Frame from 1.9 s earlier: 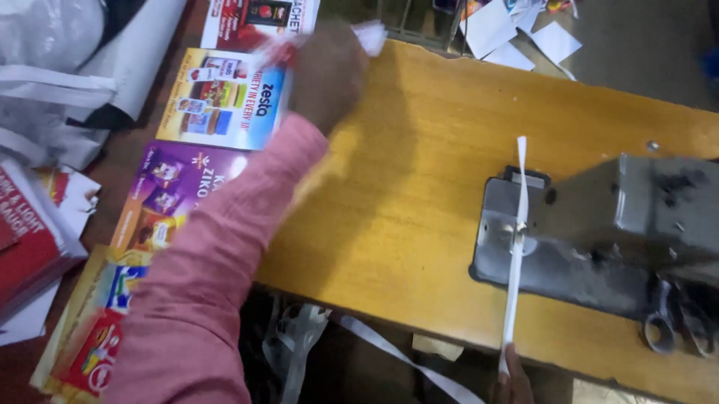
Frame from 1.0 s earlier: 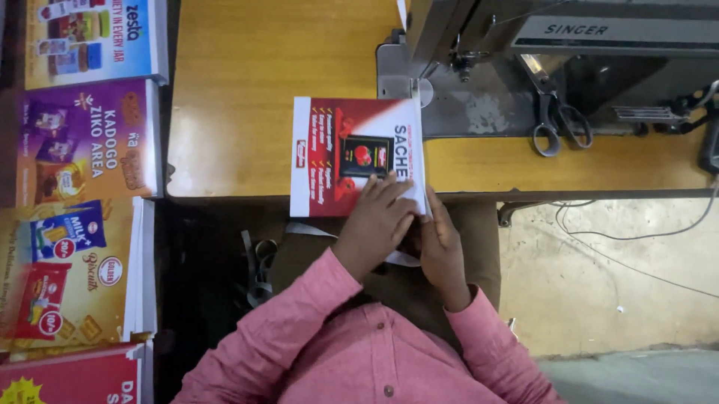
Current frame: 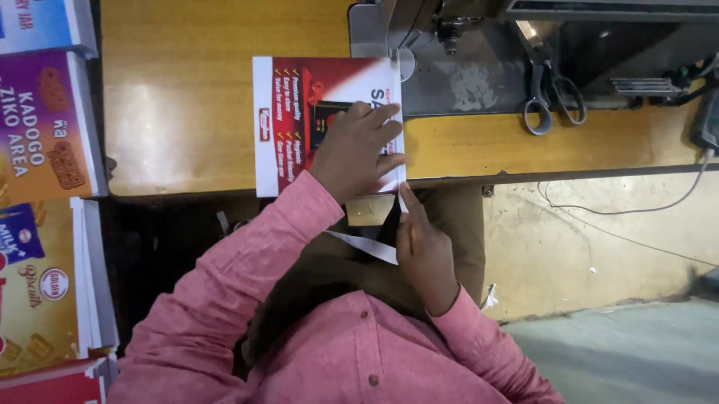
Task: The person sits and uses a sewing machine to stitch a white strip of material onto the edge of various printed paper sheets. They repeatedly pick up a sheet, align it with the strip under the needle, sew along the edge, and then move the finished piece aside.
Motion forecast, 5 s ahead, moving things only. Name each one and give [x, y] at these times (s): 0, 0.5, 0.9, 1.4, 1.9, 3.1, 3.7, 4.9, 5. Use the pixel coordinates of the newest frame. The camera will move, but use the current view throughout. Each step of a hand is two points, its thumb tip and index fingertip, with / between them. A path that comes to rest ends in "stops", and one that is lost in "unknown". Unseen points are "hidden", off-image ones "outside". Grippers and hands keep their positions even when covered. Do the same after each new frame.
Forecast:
red and white tomato sachet sheet: [328, 126] [325, 95] [321, 59] [315, 23] [314, 17] [315, 34] stops
blue and yellow Zesta sheet: [39, 22] [39, 22] [39, 22] [39, 22] [39, 22] outside [203, 77] [331, 166] [332, 165]
long white fabric strip: [401, 163] [400, 149] [398, 122] [395, 92] [394, 99] [404, 141] [400, 152] [402, 162] [403, 161]
left hand: [410, 159]/[398, 130] [392, 165]/[401, 151] [385, 141]/[394, 133] [383, 100]/[387, 97] [387, 110]/[387, 106] [87, 52]/[62, 36] [272, 106]/[263, 104] [396, 162]/[394, 136] [397, 159]/[394, 133]
right hand: [403, 218]/[398, 181] [403, 196]/[397, 163] [402, 164]/[394, 139] [401, 121]/[396, 98] [401, 129]/[393, 108] [411, 226]/[411, 196] [405, 222]/[404, 187] [415, 226]/[414, 193] [415, 225]/[412, 192]

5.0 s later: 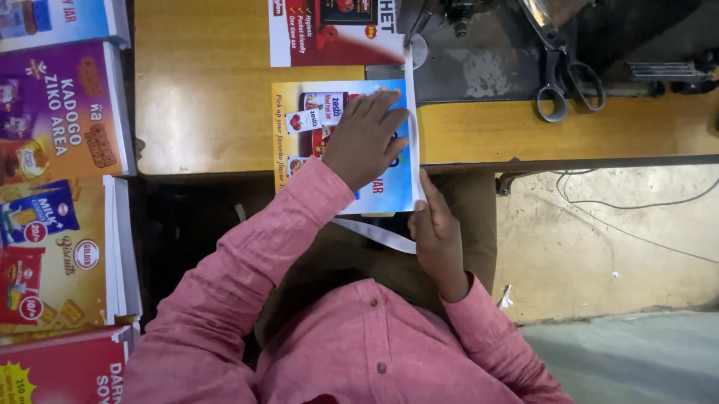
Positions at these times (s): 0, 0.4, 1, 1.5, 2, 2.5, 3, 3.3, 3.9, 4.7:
blue and yellow Zesta sheet: [345, 147] [343, 143] [340, 137] [338, 104] [334, 90] [330, 83] [330, 47] [328, 20] [324, 13] [312, 28]
long white fabric strip: [415, 140] [414, 139] [412, 137] [412, 124] [412, 124] [412, 133] [410, 110] [408, 95] [406, 72] [411, 136]
left hand: [408, 140]/[406, 115] [410, 138]/[409, 113] [417, 149]/[412, 120] [414, 121]/[411, 91] [421, 130]/[410, 100] [420, 156]/[412, 125] [399, 132]/[407, 127] [394, 104]/[403, 102] [395, 71]/[401, 66] [412, 161]/[411, 144]
right hand: [425, 204]/[423, 172] [421, 204]/[422, 173] [415, 203]/[415, 176] [414, 180]/[416, 151] [414, 191]/[415, 160] [417, 191]/[406, 159] [419, 156]/[412, 128] [417, 124]/[408, 100] [414, 96]/[406, 73] [419, 214]/[416, 180]

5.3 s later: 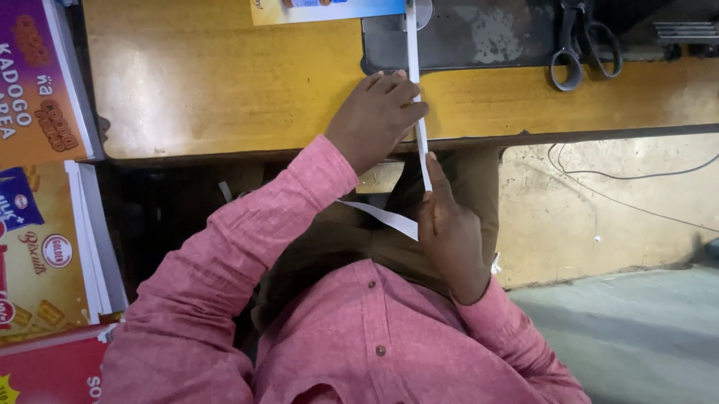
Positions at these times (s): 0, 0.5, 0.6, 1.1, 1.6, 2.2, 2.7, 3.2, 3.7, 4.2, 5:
purple and orange Kadogo sheet: [31, 84] [31, 84] [31, 84] [31, 84] [5, 86] outside [311, 124] [343, 123] [341, 109] [343, 108] [340, 95]
long white fabric strip: [420, 123] [417, 89] [417, 91] [415, 93] [415, 90] [413, 93] [418, 108] [422, 109] [421, 110] [422, 116] [420, 105]
left hand: [406, 121]/[422, 112] [421, 156]/[421, 143] [412, 164]/[412, 147] [59, 57]/[9, 57] [83, 92]/[47, 83] [8, 55]/outside [383, 134]/[383, 133] [404, 133]/[407, 129] [414, 117]/[411, 90] [406, 120]/[422, 94] [423, 120]/[415, 89]
right hand: [431, 200]/[432, 158] [424, 198]/[424, 160] [423, 195]/[418, 157] [423, 193]/[417, 161] [422, 195]/[417, 161] [421, 200]/[419, 164] [428, 198]/[433, 162] [442, 197]/[433, 164] [431, 202]/[430, 166] [421, 204]/[424, 169] [421, 191]/[423, 156]

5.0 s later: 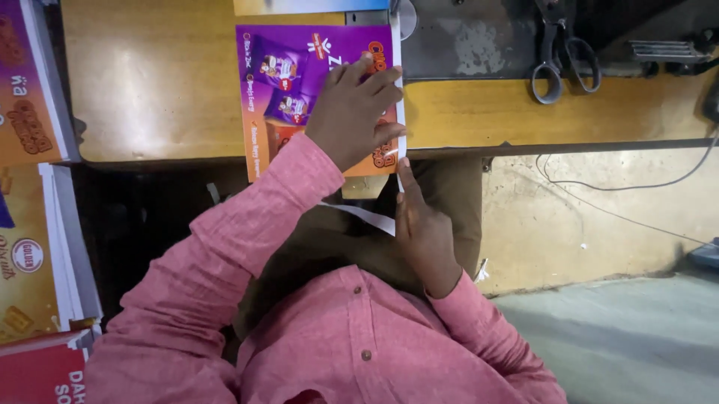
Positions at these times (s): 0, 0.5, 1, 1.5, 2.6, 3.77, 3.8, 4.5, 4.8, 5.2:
purple and orange Kadogo sheet: [321, 102] [316, 72] [313, 25] outside [309, 13] stops
golden biscuits sheet: [22, 256] [22, 256] [22, 256] [22, 256] [22, 256] outside outside [302, 124] [319, 136] [326, 143]
long white fabric strip: [401, 114] [400, 110] [398, 91] [396, 62] [399, 98] [395, 112] [394, 109] [400, 128] [400, 101] [405, 134]
left hand: [404, 130]/[397, 98] [397, 113]/[396, 97] [387, 109]/[399, 103] [378, 72]/[386, 68] [406, 165]/[406, 144] outside outside [372, 132]/[373, 124] [396, 146]/[391, 132] [393, 131]/[389, 127]
right hand: [401, 200]/[404, 165] [404, 178]/[404, 144] [406, 143]/[400, 111] [406, 99]/[396, 73] [402, 196]/[401, 163] [397, 201]/[399, 170] [397, 201]/[398, 170] [411, 203]/[411, 170] [413, 202]/[408, 170] [409, 199]/[413, 164]

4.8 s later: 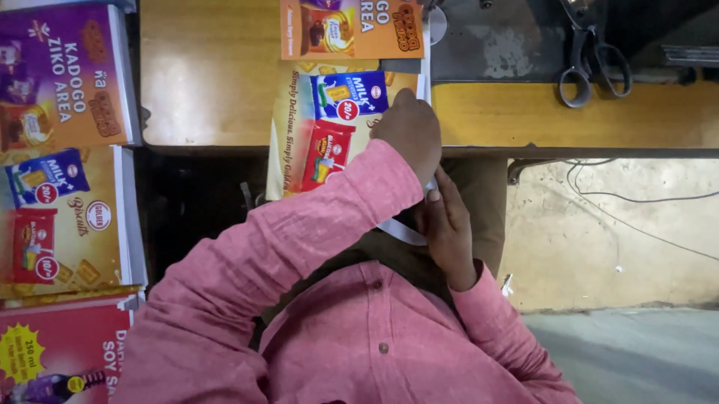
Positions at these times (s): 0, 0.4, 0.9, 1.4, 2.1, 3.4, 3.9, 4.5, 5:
golden biscuits sheet: [348, 132] [355, 138] [354, 140] [353, 139] [355, 109] [355, 77] [354, 52] [352, 20] [350, 18]
long white fabric strip: [427, 95] [430, 126] [428, 127] [428, 122] [427, 95] [428, 101] [427, 100] [427, 61] [426, 49]
left hand: [421, 139]/[417, 127] [419, 125]/[415, 122] [416, 130]/[425, 107] [433, 139]/[425, 107] [429, 106]/[424, 74] [431, 117]/[426, 85] [419, 113]/[418, 100] [416, 72]/[420, 76] [412, 52]/[421, 49]
right hand: [435, 192]/[431, 162] [431, 188]/[437, 156] [428, 194]/[435, 164] [425, 195]/[427, 167] [430, 162]/[432, 133] [432, 181]/[428, 144] [433, 152]/[427, 122] [435, 95]/[425, 76] [435, 76]/[426, 58]

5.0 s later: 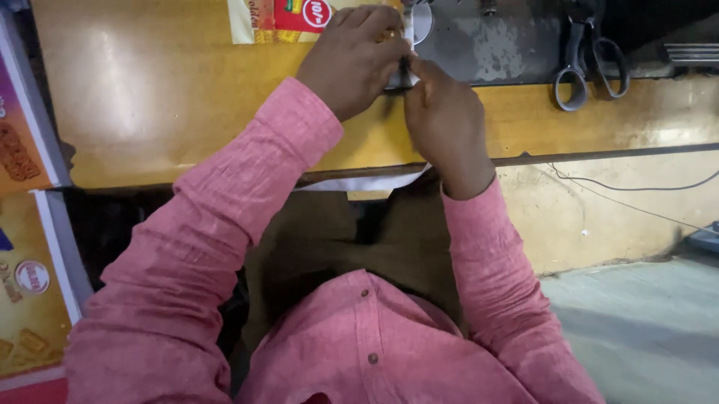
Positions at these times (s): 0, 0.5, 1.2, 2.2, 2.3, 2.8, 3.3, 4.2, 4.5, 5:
red soy sauce sheet: [31, 391] [31, 391] outside [270, 117] [302, 124] [322, 139] [337, 146] stops
long white fabric strip: [410, 56] [409, 119] [394, 155] [413, 125] [417, 150] [418, 128] [424, 142] [419, 137] [419, 141] [418, 133]
left hand: [394, 60]/[404, 55] [383, 232]/[381, 220] [136, 402]/outside [378, 93]/[373, 93] [398, 94]/[395, 80] [384, 172]/[376, 134] [401, 164]/[385, 122] [407, 134]/[415, 105] [404, 136]/[414, 122] [419, 160]/[413, 134]
right hand: [422, 88]/[410, 64] [422, 185]/[419, 149] [403, 212]/[407, 181] [419, 197]/[421, 160] [419, 196]/[424, 158] [425, 194]/[428, 156] [428, 203]/[433, 162] [420, 208]/[422, 176] stops

